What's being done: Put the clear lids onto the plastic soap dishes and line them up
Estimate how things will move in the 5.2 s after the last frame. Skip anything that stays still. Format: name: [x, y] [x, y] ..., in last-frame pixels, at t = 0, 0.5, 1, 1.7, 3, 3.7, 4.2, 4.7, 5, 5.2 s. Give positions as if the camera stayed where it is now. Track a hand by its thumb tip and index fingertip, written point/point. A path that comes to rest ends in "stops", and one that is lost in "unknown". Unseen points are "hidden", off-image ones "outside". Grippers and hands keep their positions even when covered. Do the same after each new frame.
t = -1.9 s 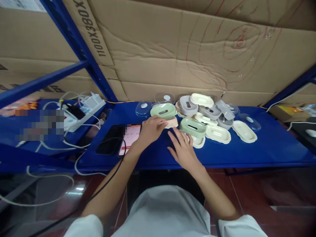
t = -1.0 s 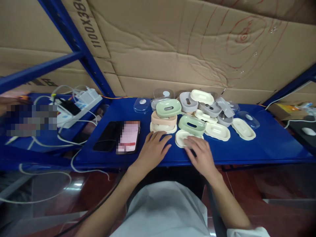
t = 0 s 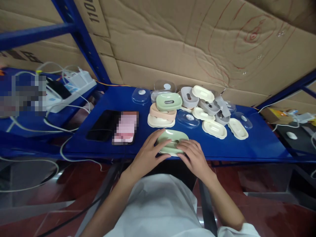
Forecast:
green slotted soap dish insert: [172, 142] [172, 143] [173, 143] [172, 141] [171, 143] [169, 142] [173, 145] [235, 138] [260, 134] [263, 136]
cream soap dish base: [172, 151] [172, 153] [173, 153] [172, 151] [172, 153] [170, 149] [174, 153] [236, 142] [257, 138] hidden
clear lid with white sticker: [188, 120] [188, 120] [188, 120] [188, 120] [184, 126] [170, 140] [174, 143] [237, 135] [263, 132] [266, 135]
cream soap dish base: [161, 122] [161, 122] [161, 122] [161, 122] [161, 122] [161, 122] [161, 122] [161, 123] [163, 134] [164, 134]
cream soap dish base: [203, 115] [203, 115] [200, 116] [208, 123] stops
left hand: [169, 153]/[172, 141] [167, 154]/[169, 148] [167, 152]/[171, 145] [167, 151]/[168, 147] [167, 152]/[171, 143] [166, 152]/[169, 137] [168, 154]/[171, 138] [161, 134]/[163, 128] [159, 142]/[160, 141] [161, 142]/[162, 142]
right hand: [178, 156]/[175, 149] [194, 129]/[191, 122] [202, 123]/[201, 119] [208, 131]/[206, 126] [189, 135]/[185, 126] [175, 154]/[171, 138] [179, 156]/[177, 137] unknown

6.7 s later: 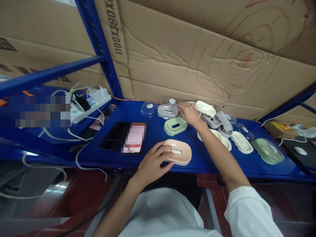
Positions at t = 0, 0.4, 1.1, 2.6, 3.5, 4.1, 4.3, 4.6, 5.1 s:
peach slotted soap dish insert: [177, 152] [176, 152] [174, 153] [262, 156] [255, 146] stops
clear lid with white sticker: [170, 101] [174, 101] [175, 151] [264, 154] [257, 145] stops
green slotted soap dish insert: [175, 126] [175, 126] [175, 126] [175, 126] [170, 136] [172, 145] [173, 146] [168, 134] [172, 145]
cream soap dish base: [212, 136] [212, 136] [212, 136] [212, 136] [212, 136] [207, 135] [206, 136] [177, 145] [172, 153]
left hand: [171, 161]/[175, 157] [171, 161]/[174, 156] [169, 161]/[168, 140] [170, 159]/[172, 152] [167, 146]/[169, 143] [166, 154]/[168, 153] [167, 155]/[170, 154] [164, 146]/[165, 142] [167, 156]/[169, 153]
right hand: [180, 110]/[175, 108] [176, 100]/[175, 100] [177, 164]/[173, 156] [259, 157]/[270, 153] [255, 143]/[261, 137] [201, 140]/[203, 133] [203, 143]/[201, 139] [181, 155]/[178, 147] [180, 158]/[175, 147]

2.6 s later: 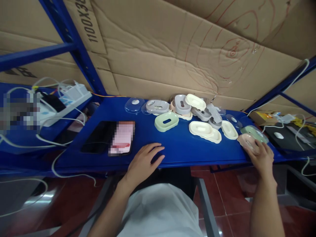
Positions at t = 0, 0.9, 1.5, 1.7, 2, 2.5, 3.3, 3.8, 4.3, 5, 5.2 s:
peach slotted soap dish insert: [248, 144] [239, 134] stops
clear lid with white sticker: [250, 142] [240, 132] stops
green slotted soap dish insert: [166, 121] [161, 132] [164, 141] [165, 142] [159, 130] [163, 141] [159, 141] [157, 141] [155, 139] [155, 141] [157, 143]
cream soap dish base: [201, 128] [201, 128] [198, 128] [197, 129] [167, 141] [163, 149] [155, 151] [153, 149] [150, 145] [149, 148] [153, 150]
clear lid with white sticker: [152, 107] [152, 107] [152, 107] [152, 107] [152, 107] [152, 107] [152, 107] [152, 107] [150, 107] [158, 139] [160, 140]
left hand: [162, 155]/[164, 148] [158, 142]/[160, 139] [158, 151]/[160, 149] [159, 152]/[162, 150] [155, 142]/[156, 139] [159, 152]/[161, 149] [158, 154]/[158, 150] [158, 153]/[158, 150] [157, 153]/[158, 150] [157, 153]/[153, 136] [157, 153]/[156, 138]
right hand: [246, 144]/[255, 140] [243, 132]/[247, 126] [193, 133]/[194, 126] [195, 136]/[193, 132] [174, 150]/[170, 143] [173, 153]/[167, 143] [168, 153]/[164, 149] [157, 113]/[152, 99] [153, 114]/[150, 102] [165, 149]/[164, 135] [167, 153]/[163, 139]

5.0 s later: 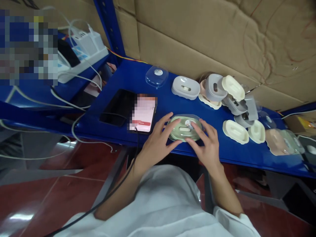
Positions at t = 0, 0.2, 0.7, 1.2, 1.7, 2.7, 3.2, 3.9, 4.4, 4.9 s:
green slotted soap dish insert: [185, 129] [186, 131] [191, 134] [290, 161] [289, 163] [286, 154] stops
clear lid with white sticker: [186, 126] [187, 128] [191, 132] [293, 160] [291, 162] [288, 153] stops
cream soap dish base: [236, 132] [236, 132] [236, 132] [236, 132] [236, 132] [184, 123] [186, 128] [184, 137] [188, 143] [187, 144]
gray slotted soap dish insert: [186, 88] [186, 88] [186, 88] [186, 88] [186, 88] [186, 88] [196, 98] [186, 128] [189, 133] [190, 135]
clear lid with white sticker: [157, 76] [157, 76] [157, 76] [157, 76] [157, 76] [157, 76] [157, 76] [157, 76] [159, 79] [172, 94]
left hand: [180, 140]/[181, 122] [179, 141]/[183, 125] [181, 143]/[185, 126] [181, 140]/[184, 130] [182, 140]/[183, 132] [182, 142]/[188, 131] [178, 138]/[185, 129] [180, 139]/[184, 133] [182, 143]/[184, 139] [181, 143]/[184, 139]
right hand: [188, 138]/[191, 123] [189, 142]/[191, 127] [187, 144]/[196, 125] [273, 164]/[310, 166] [274, 162]/[301, 167] [204, 130]/[199, 118] [198, 115]/[193, 107] [196, 139]/[190, 132] [159, 88]/[155, 82] [171, 107]/[172, 95]

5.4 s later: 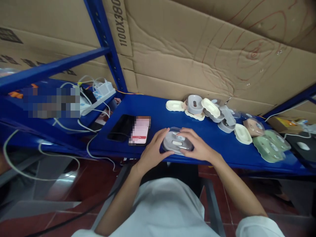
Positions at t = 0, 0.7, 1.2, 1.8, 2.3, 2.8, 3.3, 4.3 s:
gray slotted soap dish insert: [178, 143] [177, 143] [257, 129] [273, 133] [277, 136] stops
clear lid with white sticker: [178, 140] [178, 141] [259, 128] [275, 131] [279, 134] stops
gray slotted soap dish insert: [195, 103] [195, 103] [195, 103] [195, 103] [195, 103] [184, 126] [173, 132] [180, 133]
cream soap dish base: [211, 107] [211, 107] [211, 107] [211, 107] [211, 107] [211, 107] [194, 128] [182, 140]
left hand: [172, 150]/[170, 130] [171, 151]/[172, 133] [171, 147]/[173, 138] [172, 146]/[173, 141] [171, 146]/[173, 142] [172, 147]/[173, 132] [169, 142]/[171, 138] [174, 142]/[175, 140]
right hand: [184, 149]/[179, 135] [180, 154]/[176, 138] [248, 134]/[263, 125] [268, 134]/[285, 129] [202, 118]/[203, 110] [192, 139]/[187, 130] [197, 135]/[193, 130] [197, 110]/[196, 107]

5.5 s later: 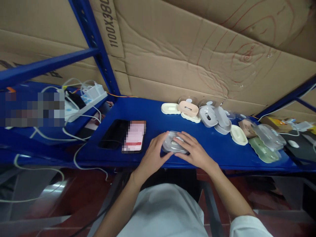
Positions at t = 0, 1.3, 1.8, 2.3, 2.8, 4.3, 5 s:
gray slotted soap dish insert: [175, 144] [175, 149] [155, 120] stops
clear lid with white sticker: [175, 141] [176, 147] [155, 117] stops
cream soap dish base: [171, 109] [171, 109] [170, 109] [171, 133] [172, 142] [175, 154] hidden
peach slotted soap dish insert: [189, 108] [189, 108] [189, 108] [189, 108] [180, 120] [175, 146] [174, 145]
clear lid with white sticker: [188, 101] [188, 101] [188, 101] [188, 101] [188, 101] [176, 143] [176, 142]
left hand: [171, 152]/[170, 133] [173, 157]/[174, 138] [164, 145]/[163, 134] [172, 151]/[173, 141] [169, 152]/[167, 135] [172, 157]/[165, 132] [172, 155]/[170, 134]
right hand: [177, 155]/[173, 140] [180, 161]/[175, 148] [167, 115]/[166, 107] [181, 136]/[175, 132] [187, 127]/[184, 125] [175, 158]/[173, 147] [177, 156]/[174, 142]

